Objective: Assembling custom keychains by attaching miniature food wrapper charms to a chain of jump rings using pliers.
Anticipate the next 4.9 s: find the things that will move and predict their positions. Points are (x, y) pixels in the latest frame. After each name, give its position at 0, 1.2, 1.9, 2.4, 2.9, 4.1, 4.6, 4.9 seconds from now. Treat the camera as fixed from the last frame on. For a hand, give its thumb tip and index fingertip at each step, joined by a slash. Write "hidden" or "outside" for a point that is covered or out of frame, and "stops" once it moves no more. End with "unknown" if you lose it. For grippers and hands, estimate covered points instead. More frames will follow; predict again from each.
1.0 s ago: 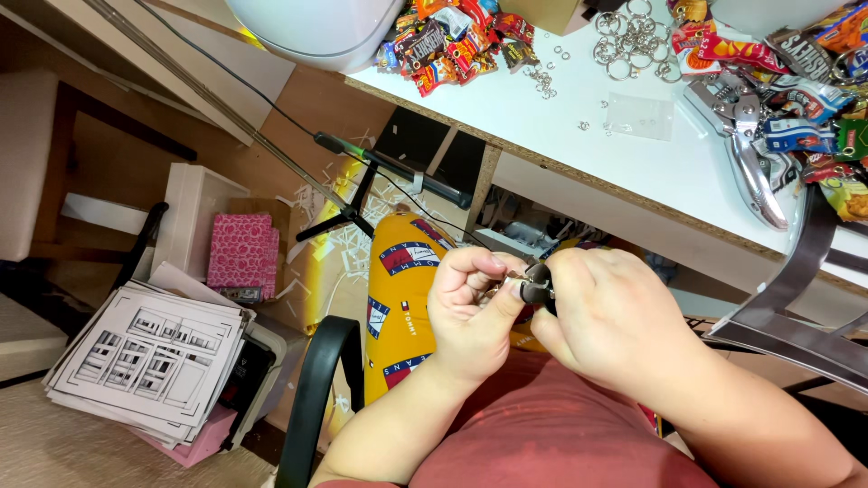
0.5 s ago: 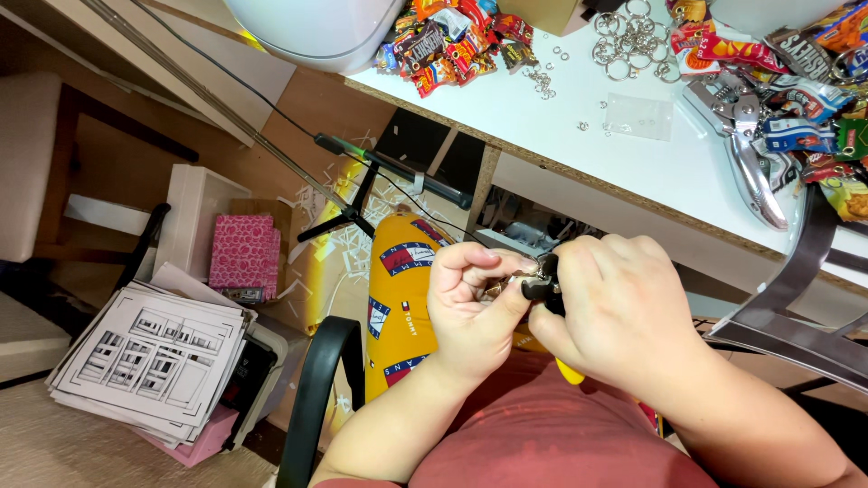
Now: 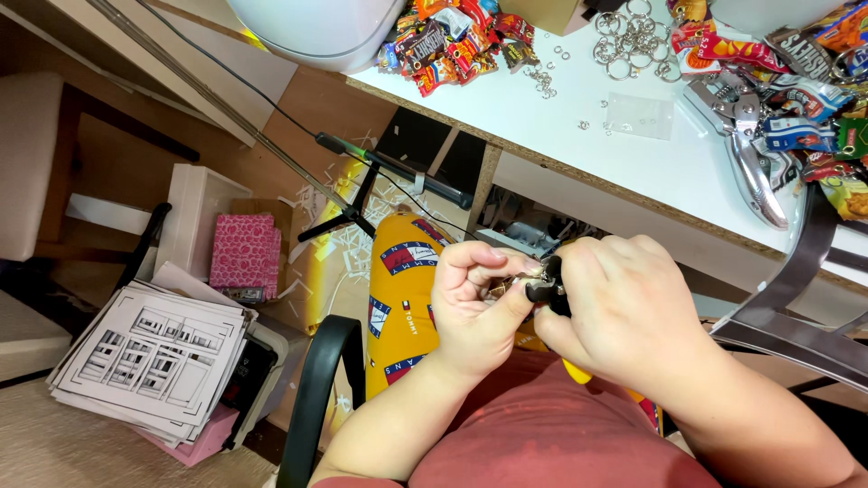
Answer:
black pliers with yellow handles: (556, 304) (553, 301) (549, 292) (633, 366) (629, 360) (567, 362) (583, 367) (617, 366)
brown mini wrapper charm keychain: (499, 287) (499, 287) (507, 275) (528, 276) (532, 284) (514, 273) stops
left hand: (529, 285)/(497, 263) (527, 286)/(504, 270) (523, 274)/(502, 257) (528, 269)/(510, 245) (544, 305)/(533, 240) (512, 288)/(514, 252) (518, 285)/(515, 259) (512, 281)/(510, 261)
right hand: (552, 300)/(583, 289) (556, 301)/(581, 293) (543, 298)/(572, 285) (561, 286)/(528, 261) (564, 262)/(545, 270) (536, 279)/(533, 289) (538, 277)/(536, 295) (532, 298)/(506, 271)

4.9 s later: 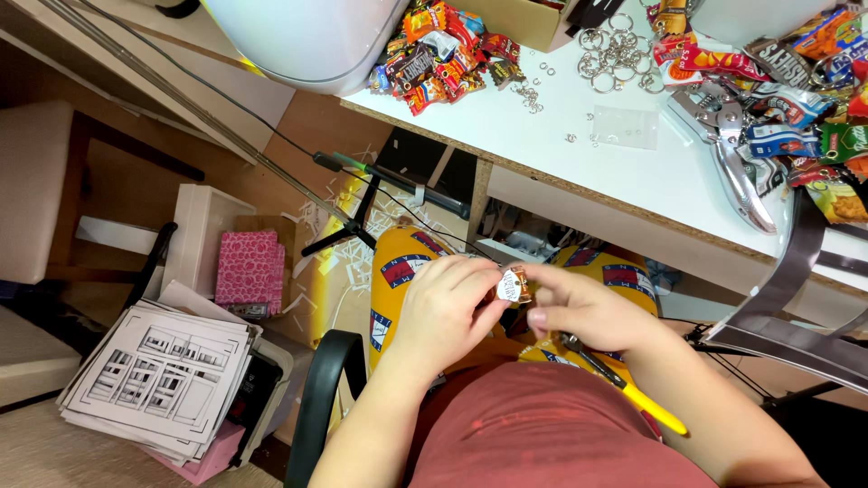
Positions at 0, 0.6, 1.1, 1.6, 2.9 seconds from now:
black pliers with yellow handles: (613, 378) (647, 365) (628, 359) (649, 309) (835, 251)
brown mini wrapper charm keychain: (513, 286) (496, 277) (502, 274) (503, 272) (657, 209)
left hand: (506, 296)/(504, 276) (486, 286)/(486, 264) (495, 283)/(489, 264) (479, 276)/(487, 263) (487, 278)/(488, 257)
right hand: (527, 312)/(501, 286) (575, 269)/(562, 288) (539, 293)/(508, 276) (572, 272)/(556, 273) (770, 177)/(690, 138)

